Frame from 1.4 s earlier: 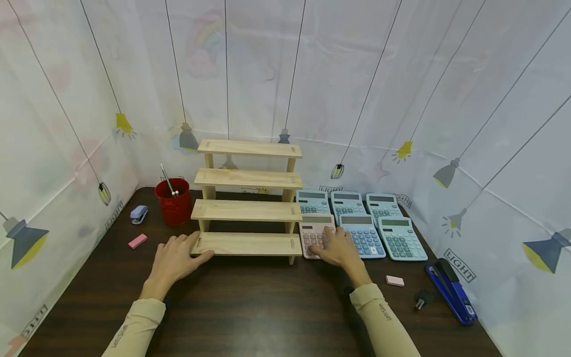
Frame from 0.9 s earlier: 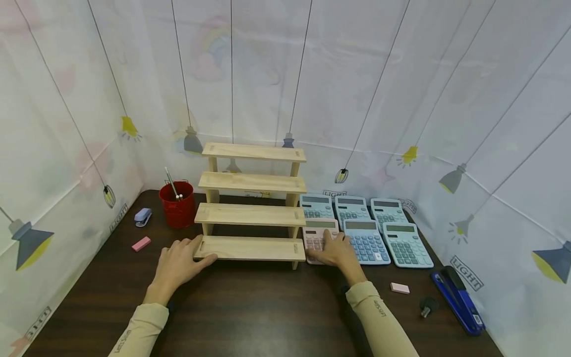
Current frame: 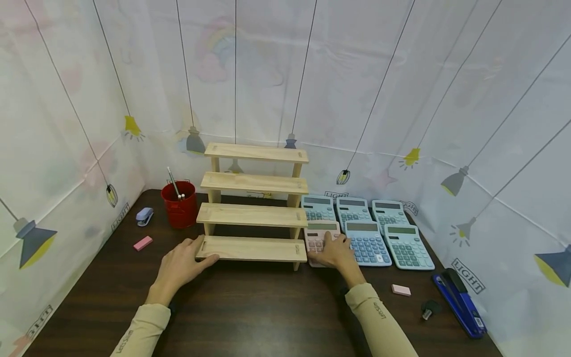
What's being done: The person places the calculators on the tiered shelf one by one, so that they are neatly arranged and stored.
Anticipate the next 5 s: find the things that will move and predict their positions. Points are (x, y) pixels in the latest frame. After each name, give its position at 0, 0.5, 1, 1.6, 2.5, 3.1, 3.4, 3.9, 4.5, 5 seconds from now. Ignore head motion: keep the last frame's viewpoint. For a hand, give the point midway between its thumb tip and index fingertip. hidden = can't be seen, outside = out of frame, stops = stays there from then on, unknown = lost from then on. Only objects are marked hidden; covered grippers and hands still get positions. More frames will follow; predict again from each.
pink calculator: (324, 243) (325, 243) (329, 235) (337, 213) (322, 163) (300, 151) (296, 150) (283, 150) (264, 150) (246, 149)
right hand: (327, 240) (328, 241) (333, 235) (341, 213) (325, 167) (305, 158) (299, 157) (288, 158) (271, 158) (254, 158)

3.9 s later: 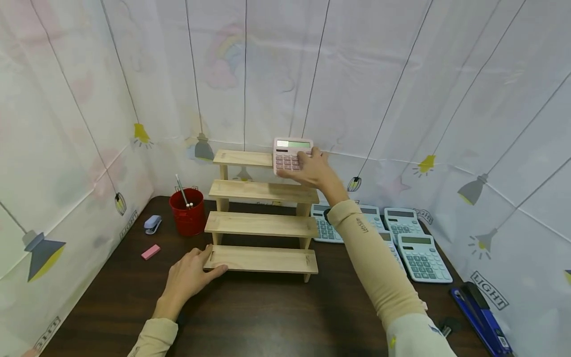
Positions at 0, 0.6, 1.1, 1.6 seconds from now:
pink calculator: (293, 157) (273, 157) (255, 155) (245, 154)
right hand: (298, 165) (280, 164) (263, 164) (253, 163)

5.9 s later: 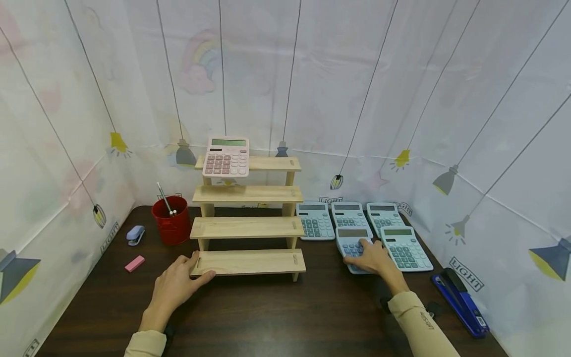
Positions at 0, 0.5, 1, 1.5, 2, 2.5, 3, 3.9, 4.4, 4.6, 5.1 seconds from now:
blue calculator: (356, 250) (351, 241) (347, 228) (342, 213) (334, 194) (324, 177) (311, 167) (292, 160) (283, 160) (280, 159) (271, 157)
right hand: (361, 247) (356, 239) (353, 228) (349, 213) (341, 198) (331, 181) (318, 171) (299, 163) (291, 165) (287, 164) (278, 163)

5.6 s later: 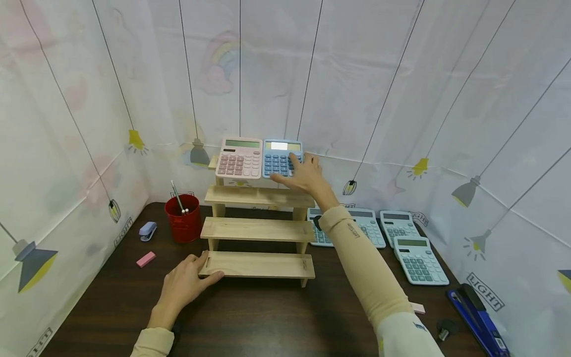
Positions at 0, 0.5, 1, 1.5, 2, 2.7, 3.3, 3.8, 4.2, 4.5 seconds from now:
teal calculator: (419, 261) (419, 261) (419, 261) (419, 261) (419, 261) (421, 260) (421, 260) (424, 257) (424, 249) (412, 240)
right hand: (292, 164) (314, 183) (349, 219) (386, 235) (415, 248) (425, 256) (421, 257) (426, 255) (426, 246) (414, 238)

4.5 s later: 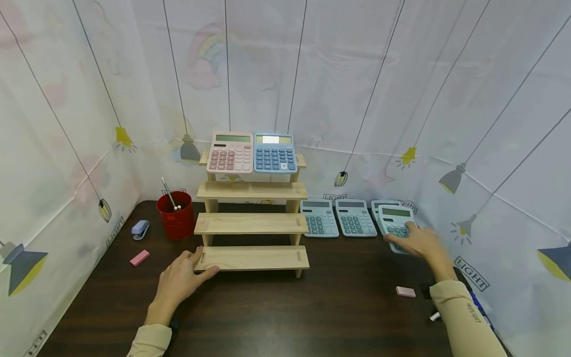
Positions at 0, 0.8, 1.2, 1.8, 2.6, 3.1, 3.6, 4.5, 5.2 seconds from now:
teal calculator: (401, 228) (345, 208) (331, 200) (318, 195) (291, 198) (283, 197) (275, 194) (246, 189) (229, 188)
right hand: (403, 227) (351, 208) (336, 201) (325, 196) (301, 200) (293, 195) (284, 197) (259, 196) (244, 194)

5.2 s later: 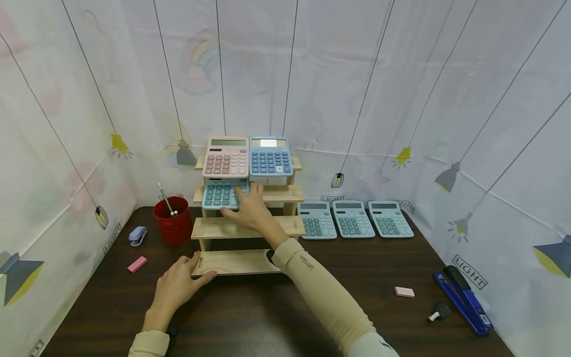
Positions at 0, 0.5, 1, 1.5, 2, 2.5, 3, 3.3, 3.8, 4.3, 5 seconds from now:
right hand: (240, 197) (241, 196) (271, 207) (318, 211) (334, 219) (329, 221) (325, 219) (322, 220) (320, 223) (321, 224) (328, 221)

